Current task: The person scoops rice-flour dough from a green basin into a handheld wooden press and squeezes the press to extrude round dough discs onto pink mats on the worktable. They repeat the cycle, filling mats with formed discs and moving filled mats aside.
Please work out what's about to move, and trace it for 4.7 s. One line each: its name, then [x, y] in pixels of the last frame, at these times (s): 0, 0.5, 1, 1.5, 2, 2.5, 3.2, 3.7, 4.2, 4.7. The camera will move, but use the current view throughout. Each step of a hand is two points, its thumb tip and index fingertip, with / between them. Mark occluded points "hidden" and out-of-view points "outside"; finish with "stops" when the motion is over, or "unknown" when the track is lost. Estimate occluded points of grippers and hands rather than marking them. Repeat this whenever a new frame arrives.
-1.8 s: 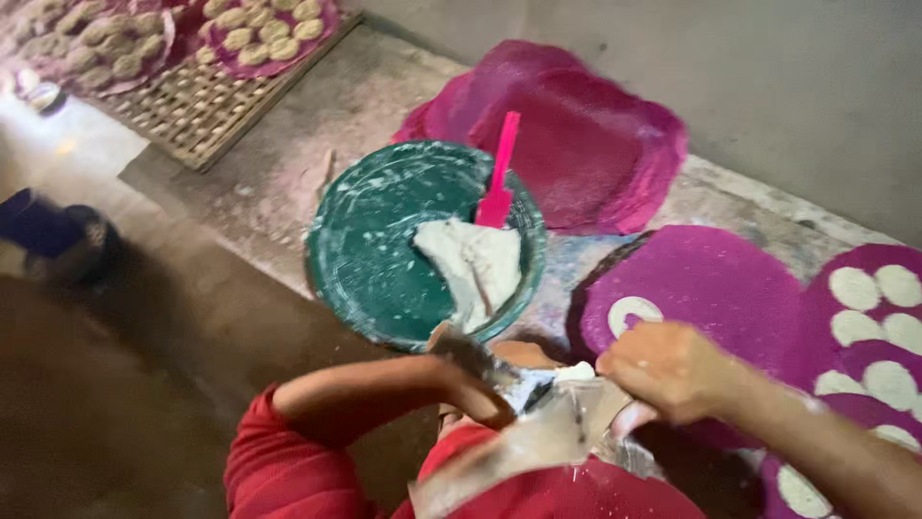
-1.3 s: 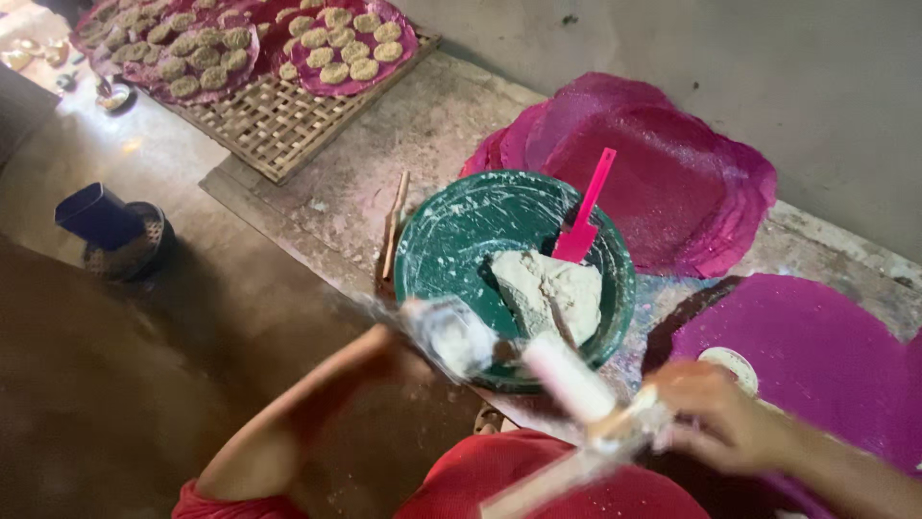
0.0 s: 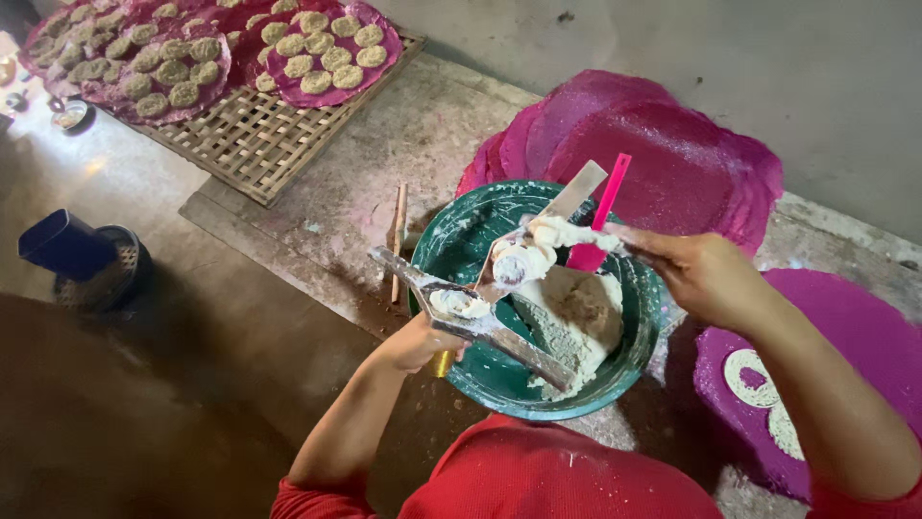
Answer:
wooden press half with brass barrel: [458, 310] [465, 258] [514, 296] [491, 260] [520, 281] [453, 270] [846, 451] outside [816, 392] [823, 390]
wooden press half with white plunger: [521, 257] [491, 184] [565, 270] [505, 182] [558, 230] [507, 185] outside outside [849, 383] [861, 380]
flat wooden dough stick: [591, 238] [571, 275] [556, 271] [541, 267] [559, 283] [564, 298] [570, 319] stops
left hand: [467, 342]/[475, 326] [495, 270]/[491, 260] [539, 310]/[549, 254] [511, 260]/[493, 220] [522, 287]/[516, 229] [489, 299]/[494, 279] [800, 489]/[849, 439] outside [752, 275]/[778, 302] [761, 273]/[821, 301]
right hand: [638, 262]/[614, 229] [597, 300]/[576, 281] [572, 334]/[557, 311] [566, 307]/[566, 285] [577, 315]/[578, 308] [598, 303]/[587, 255] outside outside [883, 419]/[866, 456] [902, 420]/[886, 463]

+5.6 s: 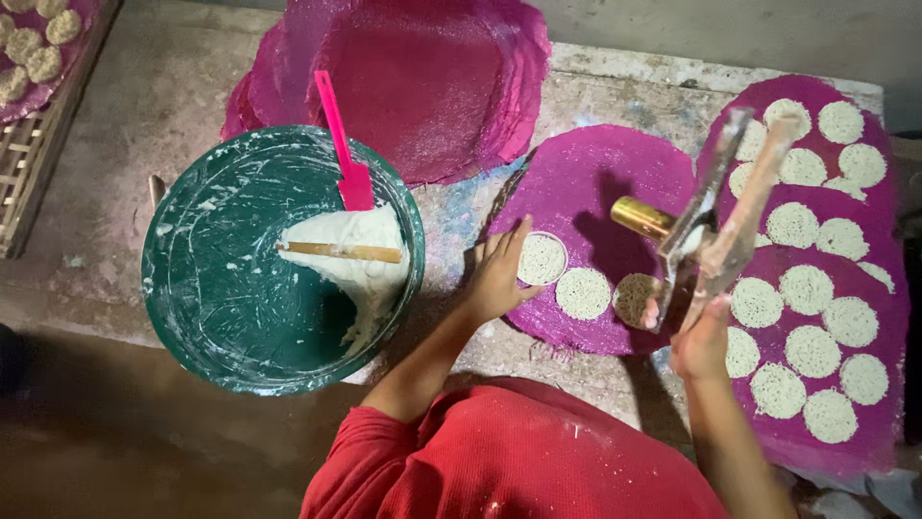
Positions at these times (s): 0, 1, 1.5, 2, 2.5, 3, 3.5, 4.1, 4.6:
wooden press half with brass barrel: [680, 238] [738, 281] [661, 263] [539, 238] [552, 237] [542, 242] [530, 304] [324, 454] [235, 299]
wooden press half with white plunger: [728, 248] [794, 297] [707, 264] [558, 214] [565, 215] [555, 223] [545, 265] [398, 482] [278, 215]
thin white ring mold: [540, 258] [536, 232] [540, 245] [535, 235] stops
left hand: [545, 291]/[527, 213] [512, 264]/[525, 246] [549, 267]/[536, 218] [438, 149]/[465, 172] [465, 158]/[478, 177] [453, 161]/[470, 179] [538, 329]/[552, 266] [333, 428]/[361, 409] [267, 321]/[289, 310]
right hand: [726, 297]/[670, 281] [786, 353]/[704, 328] [702, 306]/[651, 316] [595, 226]/[616, 262] [598, 225]/[626, 250] [593, 230]/[613, 268] [590, 327]/[612, 263] [424, 470]/[453, 438] [292, 197]/[233, 166]

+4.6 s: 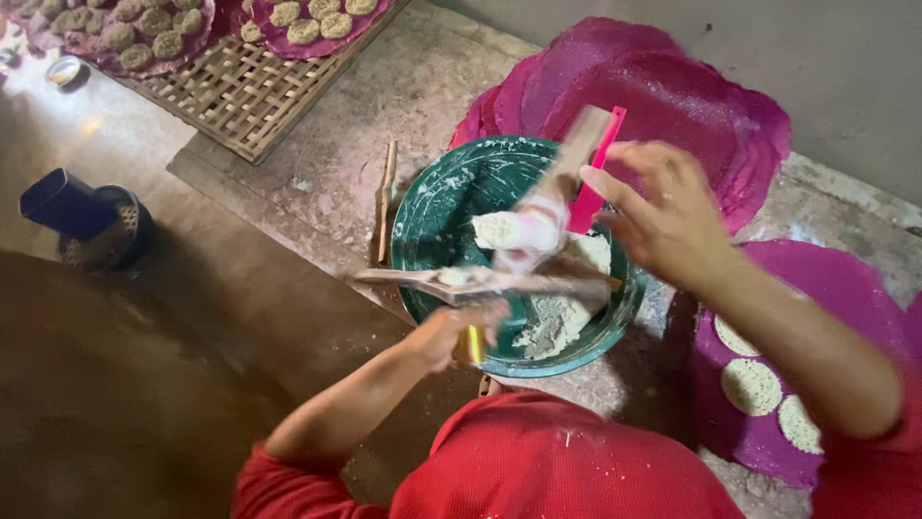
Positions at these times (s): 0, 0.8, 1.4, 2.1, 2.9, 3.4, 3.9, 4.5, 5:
wooden press half with brass barrel: [464, 285] [416, 292] [417, 280] [503, 296] [472, 237] [485, 260] [472, 269] [388, 227] [648, 381]
wooden press half with white plunger: [536, 228] [427, 221] [426, 205] [545, 243] [497, 156] [537, 182] [524, 214] [426, 146] [886, 420]
flat wooden dough stick: [588, 274] [550, 204] [545, 286] [561, 279] [537, 275] [549, 269] [533, 267] [569, 265] [562, 284]
left hand: [489, 317]/[502, 314] [448, 286]/[445, 268] [449, 270]/[430, 246] [529, 301]/[513, 249] [501, 242]/[490, 205] [494, 237]/[480, 186] [498, 283]/[497, 236] [432, 237]/[424, 213] [672, 429]/[705, 381]
right hand: [619, 225]/[603, 185] [594, 206]/[580, 201] [585, 302]/[551, 283] [588, 299]/[581, 291] [577, 309]/[563, 280] [588, 277]/[579, 267] [624, 294]/[604, 279] [614, 291]/[596, 261] [921, 440]/[865, 319]

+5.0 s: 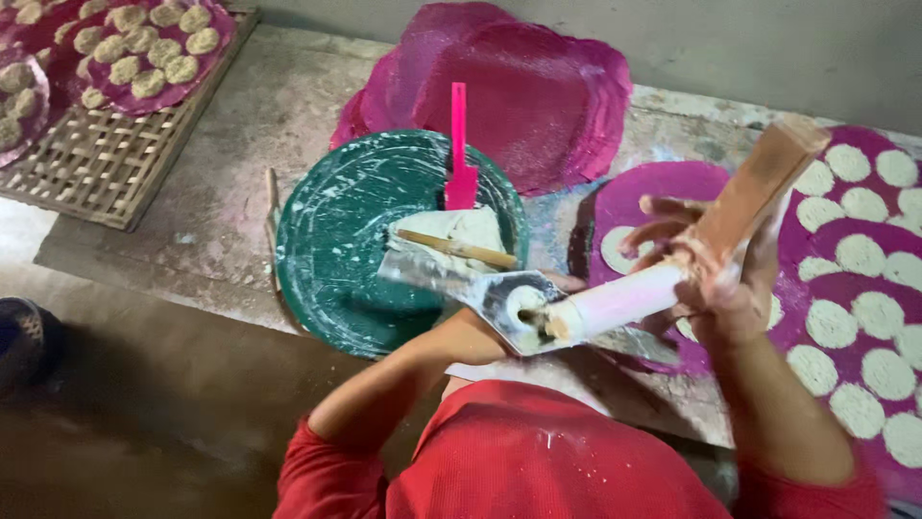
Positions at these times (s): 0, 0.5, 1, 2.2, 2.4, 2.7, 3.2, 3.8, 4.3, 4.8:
wooden press half with brass barrel: [521, 310] [654, 368] [704, 271] [667, 227] [681, 219] [760, 233] [837, 269] [830, 273] [892, 305] outside
wooden press half with white plunger: [689, 274] [720, 363] [760, 241] [708, 213] [724, 213] [829, 251] [908, 307] [899, 314] outside outside
thin white ring mold: [628, 249] [628, 249] [628, 249] [628, 249] [628, 249] [628, 249] [628, 249] [635, 253] [668, 207] [668, 207]
round magenta mesh mat: [677, 259] [677, 259] [677, 259] [677, 259] [677, 259] [677, 259] [677, 259] [677, 259] [693, 276] [674, 281]
left hand: [550, 345]/[568, 294] [702, 391]/[719, 381] [633, 163]/[699, 127] [614, 198]/[625, 198] [618, 254]/[625, 212] [612, 273]/[621, 258] [612, 272]/[617, 213] [633, 281]/[637, 208] [638, 194]/[635, 175] [600, 324]/[561, 283]
right hand: [708, 280]/[659, 196] [708, 396]/[704, 345] [793, 279]/[763, 308] [741, 245]/[715, 273] [749, 245]/[710, 266] [842, 292]/[769, 260] [895, 350]/[832, 322] [891, 347]/[823, 323] outside/[885, 338] outside/[903, 360]

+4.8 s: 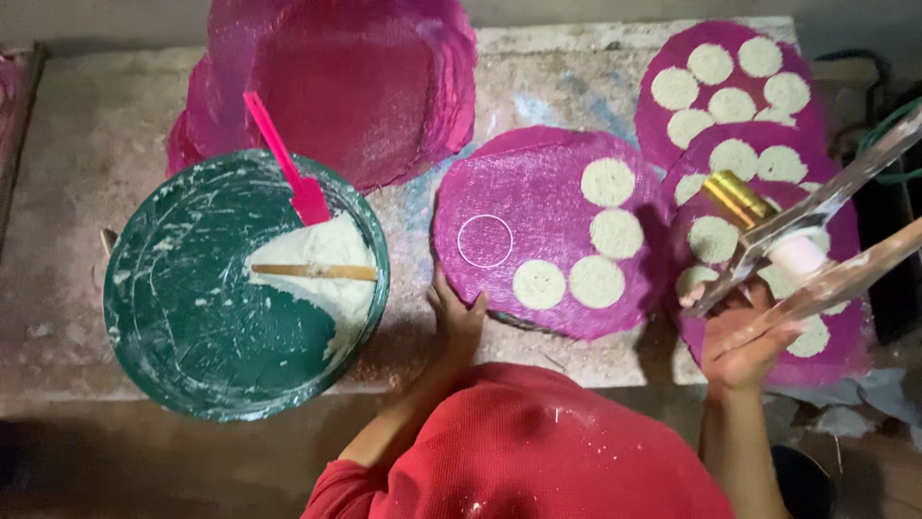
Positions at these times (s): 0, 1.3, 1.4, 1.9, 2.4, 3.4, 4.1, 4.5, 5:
wooden press half with brass barrel: [766, 238] [644, 232] [645, 232] [517, 264] [496, 258] [492, 238] [541, 201] [671, 215] [742, 266]
wooden press half with white plunger: [824, 285] [713, 255] [714, 255] [539, 227] [510, 230] [506, 214] [594, 208] [719, 233] [792, 295]
thin white ring mold: [484, 241] [496, 259] [495, 259] [492, 259] [489, 259] [489, 259] [489, 259] [495, 253] [557, 234]
left hand: [482, 295]/[437, 263] [517, 311]/[535, 289] [510, 293]/[537, 270] [407, 182]/[431, 181] [405, 193]/[416, 199] [399, 164]/[416, 172] [488, 269]/[462, 210] [500, 286]/[482, 212] [553, 268]/[559, 192]
right hand: [805, 329]/[748, 263] [722, 313]/[661, 262] [724, 304]/[662, 257] [581, 242]/[598, 289] [536, 242]/[581, 287] [538, 222]/[558, 247] [629, 247]/[610, 270] [730, 283]/[670, 266] [799, 350]/[742, 302]

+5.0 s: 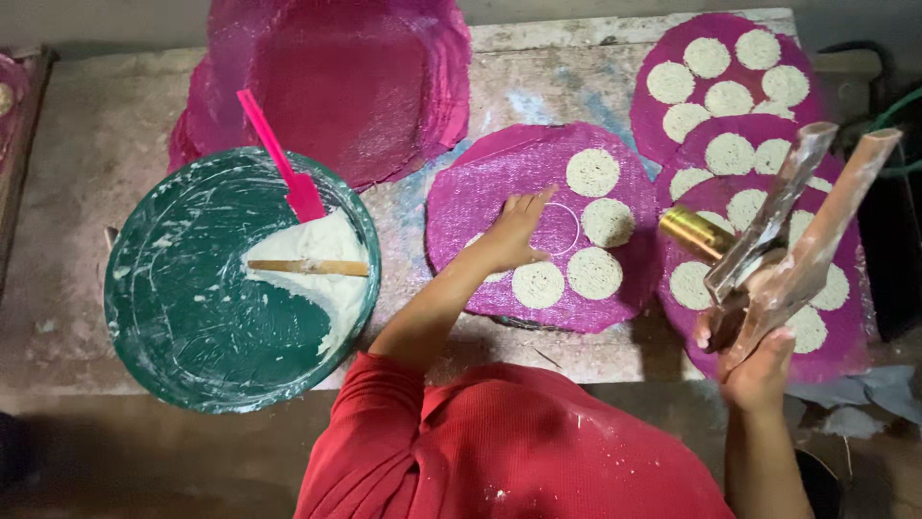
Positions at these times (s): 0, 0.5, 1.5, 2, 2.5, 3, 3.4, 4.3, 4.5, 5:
wooden press half with brass barrel: [738, 257] [589, 246] [550, 215] [586, 220] [627, 183] [718, 214] [554, 299] [107, 364] [169, 357] [171, 366]
wooden press half with white plunger: [789, 285] [617, 227] [558, 195] [601, 198] [649, 173] [755, 215] [566, 283] [303, 342] [234, 280] [156, 289]
flat wooden dough stick: [307, 267] [307, 267] [307, 267] [307, 267] [307, 267] [307, 267] [307, 267] [307, 267] [313, 276] [329, 299]
left hand: [549, 262]/[554, 185] [534, 142]/[552, 138] [472, 126]/[482, 148] [529, 132]/[546, 146] [574, 197]/[563, 169] [553, 248]/[579, 218] [557, 302]/[577, 253] [150, 400]/[187, 358] [180, 378]/[230, 339] [201, 330]/[155, 313]
right hand: [795, 341]/[739, 294] [648, 234]/[639, 289] [591, 202]/[601, 223] [636, 201]/[657, 246] [682, 193]/[664, 236] [768, 265]/[704, 277] [613, 354]/[629, 316] [339, 315]/[331, 296] [260, 224]/[230, 225] [336, 241]/[323, 229]

